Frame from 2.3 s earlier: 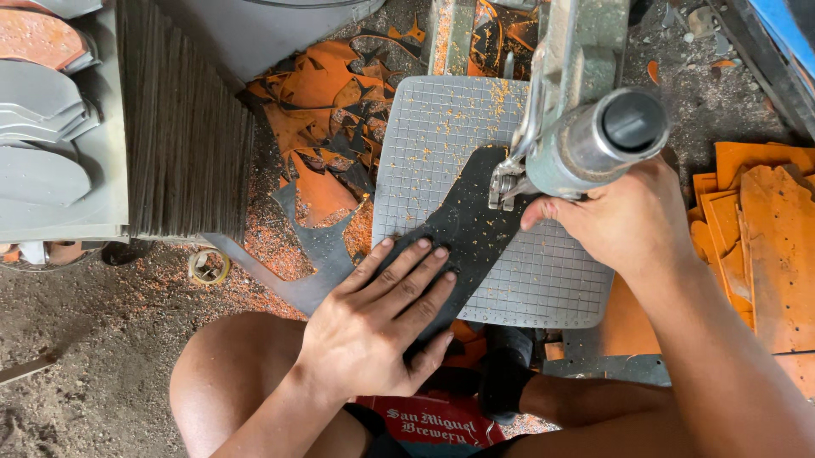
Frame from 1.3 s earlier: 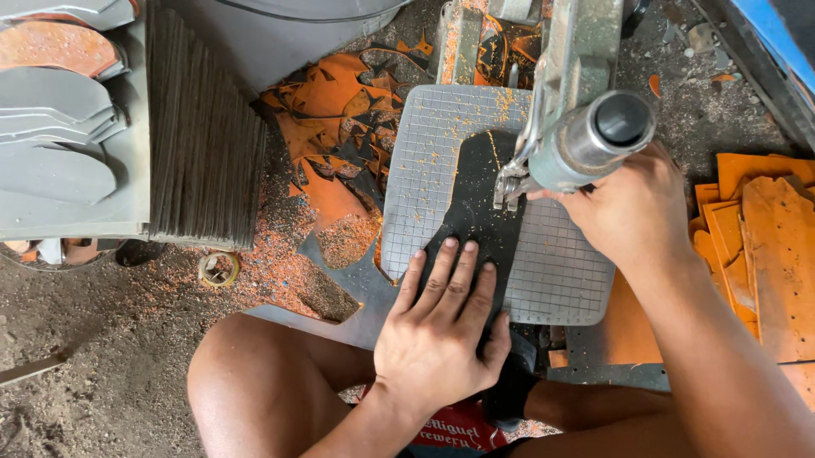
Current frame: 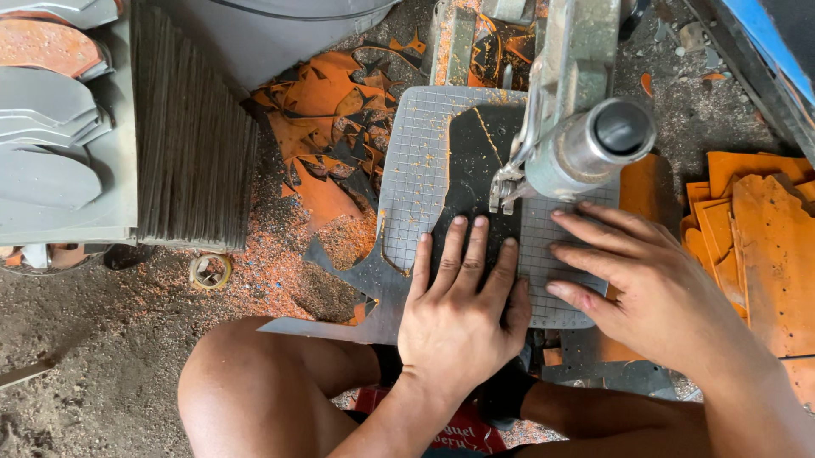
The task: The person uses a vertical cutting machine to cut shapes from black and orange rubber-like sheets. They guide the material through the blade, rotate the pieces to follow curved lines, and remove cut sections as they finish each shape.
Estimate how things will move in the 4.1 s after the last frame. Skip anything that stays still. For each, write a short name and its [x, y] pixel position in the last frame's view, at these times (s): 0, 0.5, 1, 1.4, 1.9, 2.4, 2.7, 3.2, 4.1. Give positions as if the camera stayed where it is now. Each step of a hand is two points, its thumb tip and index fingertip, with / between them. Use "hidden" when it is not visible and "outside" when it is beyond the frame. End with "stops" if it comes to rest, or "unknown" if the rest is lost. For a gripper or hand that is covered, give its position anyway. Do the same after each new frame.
black rubber sheet: [478, 210] [479, 203] [473, 198] [468, 231] [479, 232] [486, 230] [483, 225] [487, 217] [474, 200]
left hand: [516, 282]/[508, 242] [518, 269]/[513, 232] [504, 269]/[503, 223] [415, 329]/[417, 275] [440, 336]/[435, 284] [453, 329]/[445, 277] [477, 324]/[465, 277] [503, 306]/[480, 265] [534, 304]/[509, 258]
right hand: [559, 294]/[562, 257] [561, 295]/[562, 255] [518, 328]/[536, 259] [495, 336]/[528, 263] [519, 325]/[534, 258] [531, 308]/[539, 240] [545, 293]/[548, 229] [571, 266]/[569, 215] [584, 201]/[603, 161]

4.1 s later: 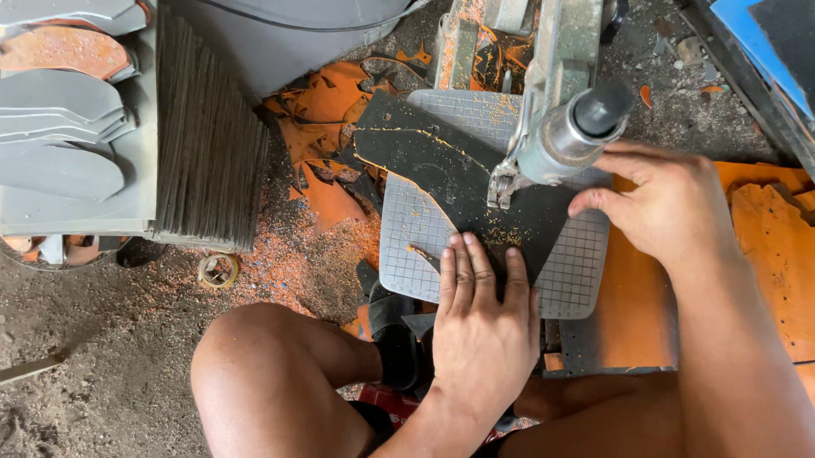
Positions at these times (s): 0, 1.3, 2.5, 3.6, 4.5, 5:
black rubber sheet: [474, 197] [472, 180] [464, 212] [465, 190] [460, 163] [442, 153]
left hand: [530, 295]/[507, 252] [549, 263]/[532, 244] [437, 237]/[375, 214] [432, 220]/[404, 179] [431, 189]/[407, 146] [397, 236]/[369, 245]
right hand: [579, 199]/[597, 161] [574, 177]/[598, 157] [525, 245]/[550, 194] [536, 215]/[544, 173] [543, 195]/[542, 176] [427, 336]/[432, 245]

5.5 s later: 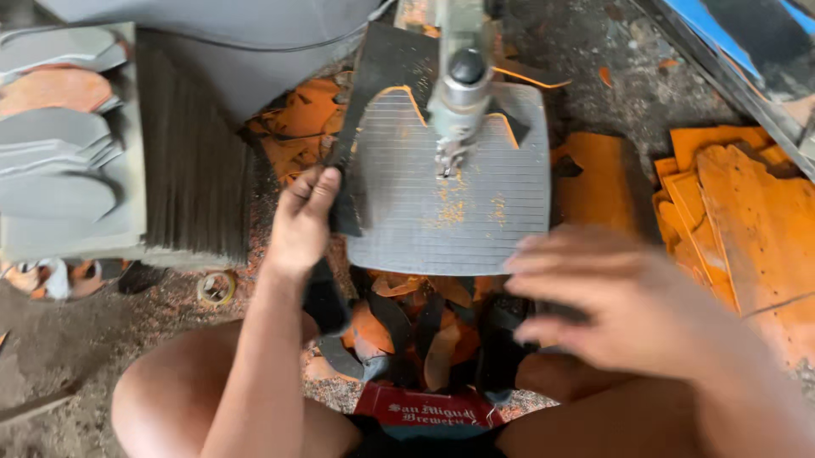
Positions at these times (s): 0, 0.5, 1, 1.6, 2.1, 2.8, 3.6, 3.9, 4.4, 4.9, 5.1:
large orange sheet with black edges: [592, 197] [592, 197] [592, 197] outside [682, 261] [490, 303] [412, 295] [413, 283] [408, 269] [396, 253] [393, 240]
left hand: [335, 172]/[347, 189] [318, 182]/[332, 201] [398, 294]/[381, 296] [483, 319]/[473, 316] outside/[639, 434] [407, 439]/[410, 378] [290, 341]/[299, 331] [279, 325]/[287, 333] [269, 295]/[278, 304] [261, 245]/[263, 262] [260, 225]/[257, 246]
right hand: [526, 338]/[514, 284] [639, 293]/[626, 294] [605, 323]/[606, 321] outside unknown

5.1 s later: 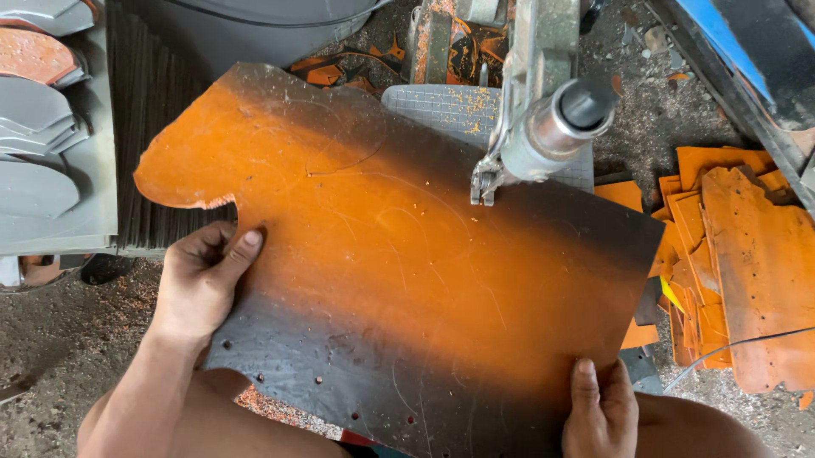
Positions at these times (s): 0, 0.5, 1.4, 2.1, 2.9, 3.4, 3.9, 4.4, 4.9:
large orange sheet with black edges: [407, 261] [413, 255] [415, 246] [432, 255] [418, 219] [421, 213] [416, 201] [422, 190] [419, 182]
left hand: [256, 236]/[251, 259] [262, 233]/[261, 253] [273, 257]/[276, 262] [299, 318]/[291, 298] [279, 222]/[286, 231] [278, 211]/[288, 219] [279, 191]/[290, 198] [280, 194]/[291, 202] [281, 182]/[292, 195]
right hand: [586, 360]/[587, 334] [601, 338]/[598, 315] [627, 259]/[616, 249] [637, 203]/[629, 209] [638, 220]/[625, 231] [638, 206]/[627, 229] [641, 201]/[628, 224] [640, 183]/[627, 193] [643, 170]/[627, 184]

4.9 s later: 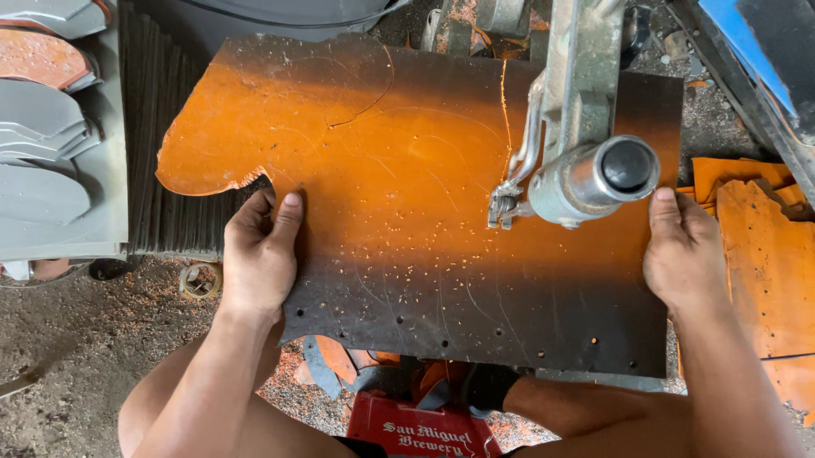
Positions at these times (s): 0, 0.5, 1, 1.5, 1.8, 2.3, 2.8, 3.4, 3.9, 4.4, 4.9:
large orange sheet with black edges: [433, 197] [437, 191] [434, 180] [440, 157] [440, 151] [447, 135] [448, 119] [466, 109] [477, 107] [484, 98] [492, 94]
left hand: [294, 196]/[304, 208] [293, 196]/[301, 221] [293, 188]/[301, 212] [293, 159]/[306, 177] [297, 140]/[308, 160] [305, 110]/[314, 138] [309, 91]/[316, 121] [464, 185]/[410, 124] [470, 173]/[449, 108] [474, 156]/[466, 95] [473, 147]/[472, 87]
right hand: [663, 192]/[645, 204] [662, 171]/[643, 180] [659, 159]/[638, 167] [667, 148]/[643, 171] [675, 147]/[644, 170] [677, 143]/[649, 162] [689, 135]/[667, 175] [597, 279]/[610, 226] [568, 268]/[576, 243] [561, 266]/[572, 248] [564, 256]/[578, 240]

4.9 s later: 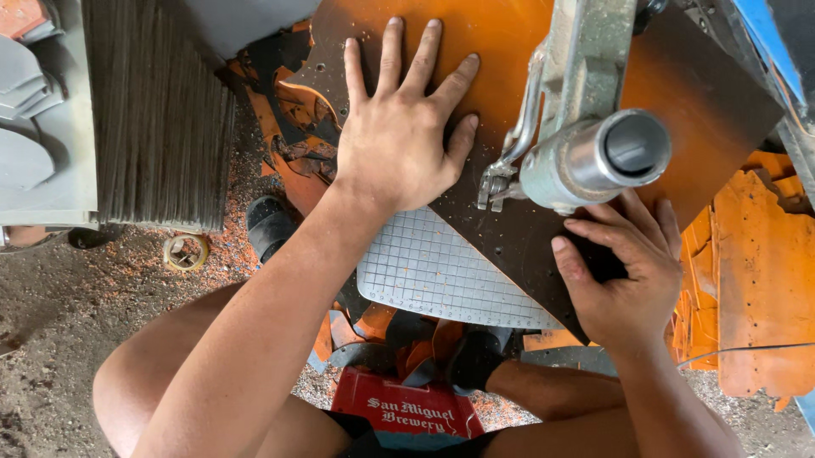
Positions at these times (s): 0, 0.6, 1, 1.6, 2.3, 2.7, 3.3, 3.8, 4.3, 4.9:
large orange sheet with black edges: [490, 64] [486, 59] [484, 54] [478, 47] [458, 17] [438, 15] [412, 41] [410, 50] [414, 53] [413, 61]
smaller orange and black cut piece: hidden hidden hidden hidden hidden [675, 64] [658, 165] [679, 129] [688, 128] [691, 125]
left hand: [467, 122]/[468, 55] [463, 108]/[464, 42] [462, 101]/[462, 35] [445, 82]/[438, 23] [445, 62]/outside [462, 89]/[435, 5] [470, 167]/[450, 80] [467, 162]/[447, 80] stops
right hand: [556, 241]/[572, 225] [565, 224]/[582, 215] [571, 206]/[585, 199] [575, 164]/[594, 143] [575, 127]/[590, 111] [514, 222]/[530, 181] [507, 296]/[510, 235] [506, 265]/[517, 206] [505, 251]/[518, 194] [505, 241]/[520, 192]

